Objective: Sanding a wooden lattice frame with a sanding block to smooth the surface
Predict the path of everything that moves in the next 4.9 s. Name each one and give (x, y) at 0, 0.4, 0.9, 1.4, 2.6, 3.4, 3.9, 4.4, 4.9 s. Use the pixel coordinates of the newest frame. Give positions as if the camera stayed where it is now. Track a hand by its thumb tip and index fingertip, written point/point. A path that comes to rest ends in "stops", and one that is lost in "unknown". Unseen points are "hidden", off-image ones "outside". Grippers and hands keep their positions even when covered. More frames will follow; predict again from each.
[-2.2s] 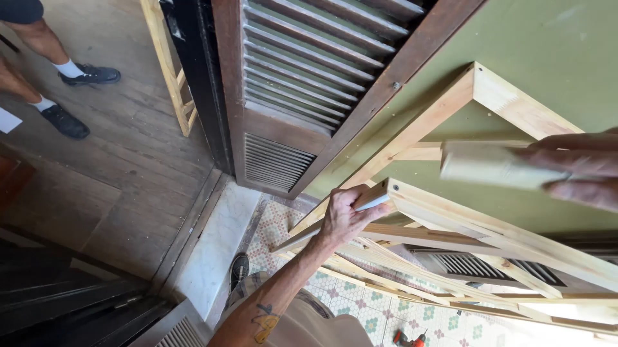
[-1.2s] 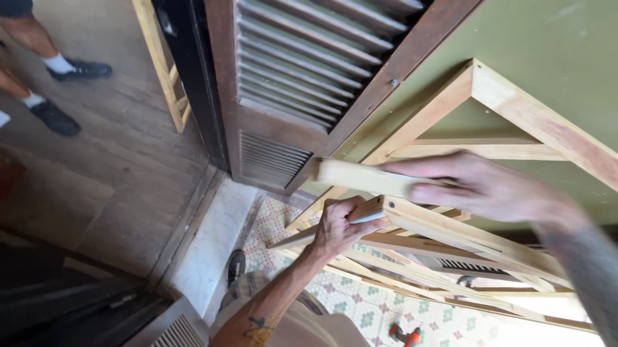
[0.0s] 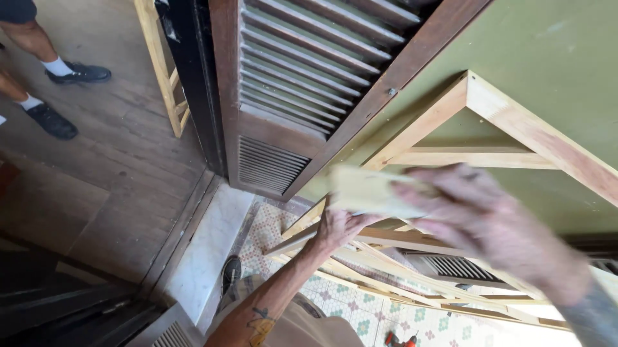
sandpaper-wrapped wooden sanding block: (401, 196) (429, 190) (405, 211) (409, 202) (524, 242) (375, 312) (340, 275) (362, 317) (333, 295)
wooden lattice frame: (439, 253) (433, 251) (436, 259) (424, 260) (468, 222) (420, 260) (454, 242) (455, 237) (474, 251)
left hand: (383, 216)/(366, 184) (386, 212)/(372, 206) (384, 215)/(372, 201) (382, 214)/(366, 204) (402, 165)/(425, 187) (403, 254)/(443, 261) (406, 240)/(465, 254) (432, 239)/(440, 281) (432, 236)/(439, 292)
right hand: (423, 235)/(398, 188) (436, 229)/(425, 183) (398, 223)/(369, 212) (408, 220)/(379, 208) (499, 229)/(525, 224) (324, 289)/(356, 321) (318, 266)/(338, 279) (325, 279)/(340, 299) (303, 277)/(318, 298)

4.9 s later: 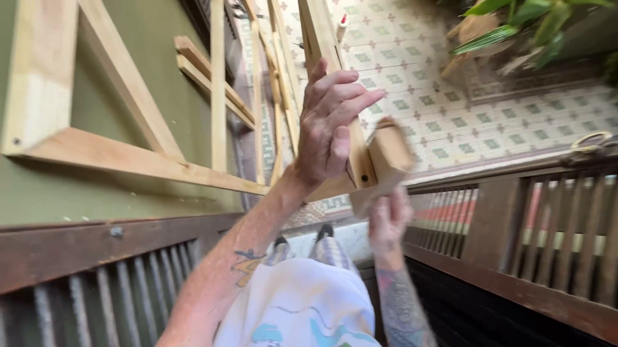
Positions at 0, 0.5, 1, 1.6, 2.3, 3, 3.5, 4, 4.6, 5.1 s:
sandpaper-wrapped wooden sanding block: (381, 166) (365, 179) (385, 162) (403, 211) (441, 189) (456, 195) (455, 209) (455, 171) (488, 237) (437, 166)
wooden lattice frame: (328, 77) (345, 78) (359, 66) (396, 22) (424, 6) (427, 8) (430, 3) outside outside (412, 10)
left hand: (344, 128)/(378, 98) (360, 124)/(383, 112) (391, 110)/(398, 109) (426, 85)/(399, 92) (479, 82)/(444, 94) (462, 88)/(471, 96) (448, 91)/(469, 90) (419, 74)/(465, 81) (407, 81)/(449, 77) (411, 88)/(452, 82)
right hand: (383, 200)/(390, 177) (371, 207)/(400, 194) (391, 206)/(407, 195) (383, 234)/(410, 227) (432, 191)/(429, 192) (420, 176)/(427, 169) (444, 222)/(448, 217) (415, 153)/(424, 130) (453, 224)/(449, 186) (424, 169)/(414, 141)

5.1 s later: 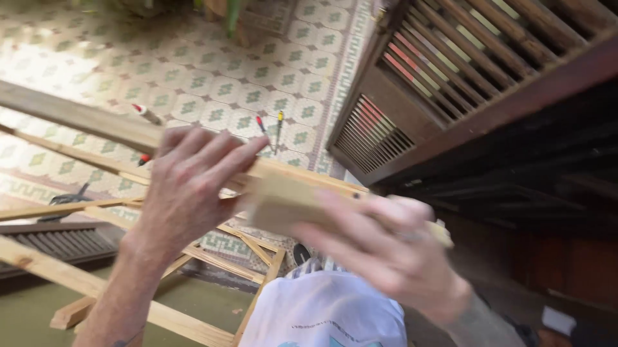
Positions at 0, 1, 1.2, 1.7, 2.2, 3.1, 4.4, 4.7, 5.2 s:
sandpaper-wrapped wooden sanding block: (343, 214) (391, 176) (384, 209) (430, 194) (396, 165) (361, 200) (370, 224) (459, 196) (376, 223)
wooden lattice frame: (159, 143) (159, 150) (148, 157) (127, 157) (148, 158) (124, 161) (139, 176) (148, 176) (145, 171)
left hand: (246, 171)/(262, 136) (278, 191)/(265, 150) (273, 194)/(259, 152) (266, 196)/(250, 154) (273, 201)/(259, 155) (274, 211)/(234, 168) (271, 223)/(183, 137) (277, 233)/(189, 143) (274, 225)/(239, 166)
right hand: (338, 228)/(305, 222) (372, 235)/(406, 218) (366, 240)/(395, 209) (384, 232)/(411, 214) (419, 199)/(403, 179) (377, 243)/(355, 211) (375, 249)/(346, 240) (454, 227)/(428, 207) (394, 237)/(375, 223)

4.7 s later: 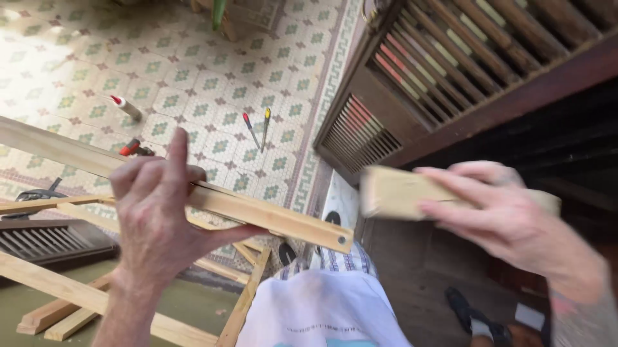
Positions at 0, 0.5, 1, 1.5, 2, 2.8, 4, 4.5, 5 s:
sandpaper-wrapped wooden sanding block: (449, 198) (368, 223) (337, 243) (374, 192) (345, 224) (345, 229) (357, 210) (389, 189) (373, 177)
wooden lattice frame: (130, 173) (128, 167) (136, 170) (126, 177) (121, 183) (123, 173) (145, 160) (143, 124) (174, 124)
left hand: (267, 233)/(176, 139) (265, 225)/(228, 164) (244, 208)/(226, 163) (271, 227)/(229, 178) (265, 240)/(227, 184) (272, 241)/(220, 191) (285, 217)/(227, 169) (299, 190)/(241, 148) (298, 184)/(250, 139)
right hand: (443, 228)/(418, 208) (385, 237)/(367, 224) (357, 253)/(346, 243) (382, 227)/(388, 202) (371, 248)/(369, 230) (375, 237)/(360, 212) (375, 236)/(371, 200) (397, 220)/(406, 200) (382, 206)/(385, 182)

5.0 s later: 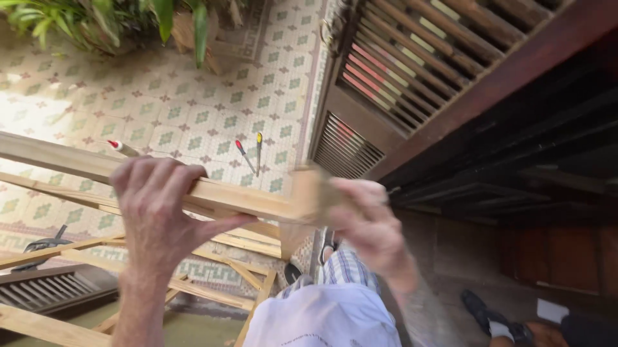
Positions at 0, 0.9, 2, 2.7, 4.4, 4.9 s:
sandpaper-wrapped wooden sanding block: (326, 198) (367, 208) (354, 229) (363, 204) (529, 345) (525, 297)
wooden lattice frame: (126, 175) (135, 181) (123, 186) (129, 180) (184, 207) (180, 213)
left hand: (253, 213)/(203, 178) (255, 216)/(201, 178) (252, 224)/(200, 183) (259, 227)/(206, 188) (244, 241)/(196, 192) (229, 249)/(186, 189)
right hand: (340, 224)/(337, 201) (368, 234)/(376, 201) (351, 247)/(366, 223) (373, 240)/(368, 218) outside unknown

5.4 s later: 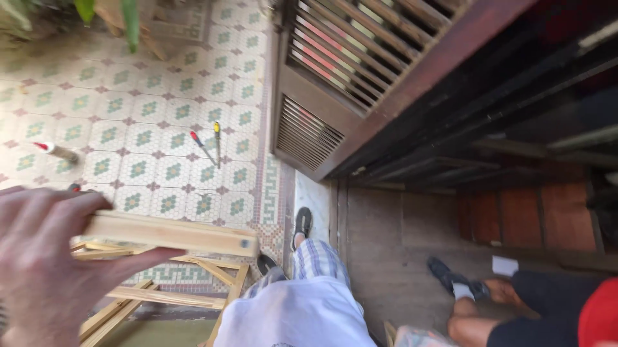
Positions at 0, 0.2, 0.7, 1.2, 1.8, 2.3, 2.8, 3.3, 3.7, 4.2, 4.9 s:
sandpaper-wrapped wooden sanding block: (465, 242) (463, 228) (239, 247) (250, 264) (279, 213) (269, 232) (277, 259) (276, 229) (284, 252) (326, 225) (298, 214)
wooden lattice frame: (82, 224) (25, 220) outside outside outside outside outside outside outside outside outside
left hand: (175, 246)/(105, 206) (192, 245)/(122, 207) (163, 234)/(116, 200) (159, 232)/(111, 215) (188, 267)/(104, 240) (188, 268)/(108, 229) (193, 258)/(114, 223) (191, 260)/(114, 223) (196, 257)/(117, 226) (193, 260)/(116, 226) (187, 248)/(111, 209)

